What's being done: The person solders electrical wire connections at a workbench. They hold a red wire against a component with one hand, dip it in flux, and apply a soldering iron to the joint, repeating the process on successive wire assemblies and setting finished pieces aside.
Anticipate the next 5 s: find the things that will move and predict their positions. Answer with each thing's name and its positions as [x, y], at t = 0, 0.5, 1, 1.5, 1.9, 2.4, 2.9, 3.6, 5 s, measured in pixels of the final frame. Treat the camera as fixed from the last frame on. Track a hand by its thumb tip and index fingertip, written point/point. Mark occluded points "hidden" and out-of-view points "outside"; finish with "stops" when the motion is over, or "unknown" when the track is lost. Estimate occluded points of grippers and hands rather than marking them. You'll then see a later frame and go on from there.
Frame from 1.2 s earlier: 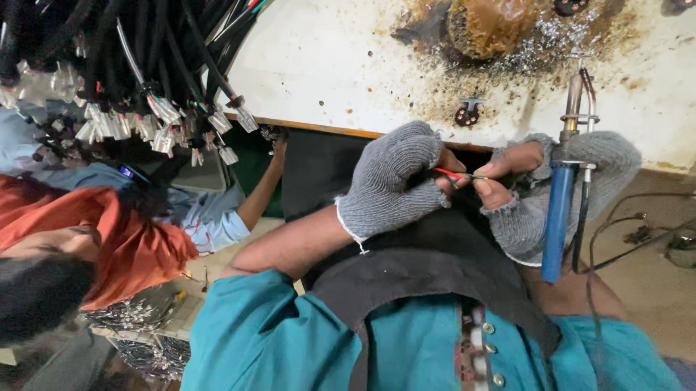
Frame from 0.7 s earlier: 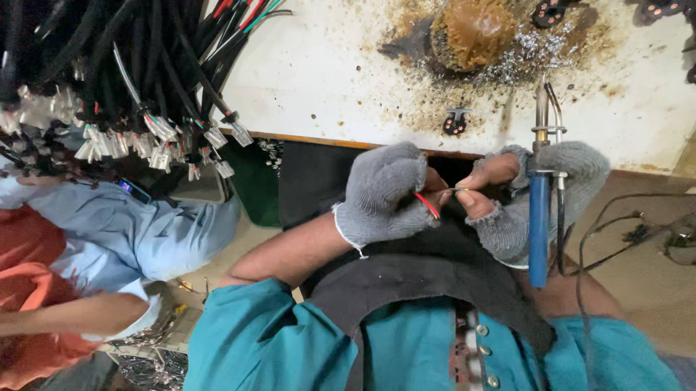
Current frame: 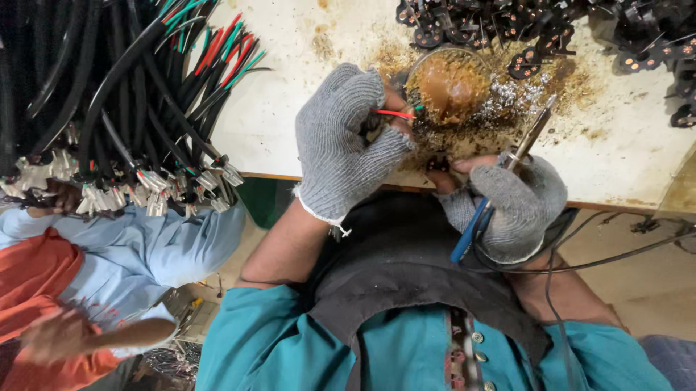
blue-handled soldering iron: [500, 182] [491, 198] [504, 235] [493, 240] [476, 230] [477, 229] [485, 238] [472, 231] [482, 237]
cable with red wire end: [389, 113] [389, 178] [424, 192] stops
left hand: [410, 124]/[394, 109] [408, 181]/[399, 166] [418, 199]/[413, 183] [423, 195]/[415, 182] [420, 195]/[414, 178] [421, 194]/[416, 174] [422, 198]/[417, 176] [422, 198]/[418, 174] [421, 202]/[422, 171]
right hand: [446, 175]/[465, 174] [436, 185]/[454, 176] [467, 238]/[485, 196] [467, 225]/[466, 213] [461, 231]/[462, 224] [458, 229]/[465, 229] [463, 234]/[463, 218] [457, 230]/[466, 234] [461, 235]/[462, 222]

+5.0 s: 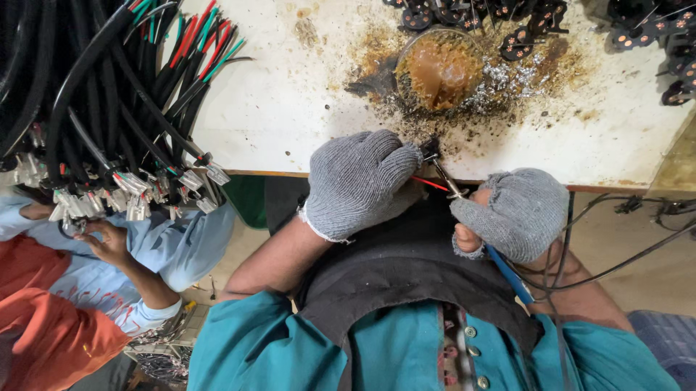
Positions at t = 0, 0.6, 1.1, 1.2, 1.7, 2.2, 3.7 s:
blue-handled soldering iron: [478, 226] [516, 188] [496, 178] [509, 174] [526, 198] [521, 210] [528, 215]
cable with red wire end: [420, 180] [421, 183] [421, 181] [423, 182] [421, 181] [424, 182] [434, 209]
small black socket component: [430, 148] [430, 148] [430, 148] [430, 148] [430, 148] [430, 148] [440, 188]
left hand: [415, 192]/[416, 160] [416, 183]/[409, 168] [418, 191]/[412, 167] [420, 188]/[412, 171] [419, 182]/[410, 171] [418, 187]/[408, 171] [430, 227]/[430, 199]
right hand: [457, 225]/[458, 211] [475, 180]/[482, 171] [448, 171]/[451, 154] [456, 176]/[466, 162] [449, 211]/[482, 190] [445, 196]/[460, 186] [457, 199]/[471, 196]

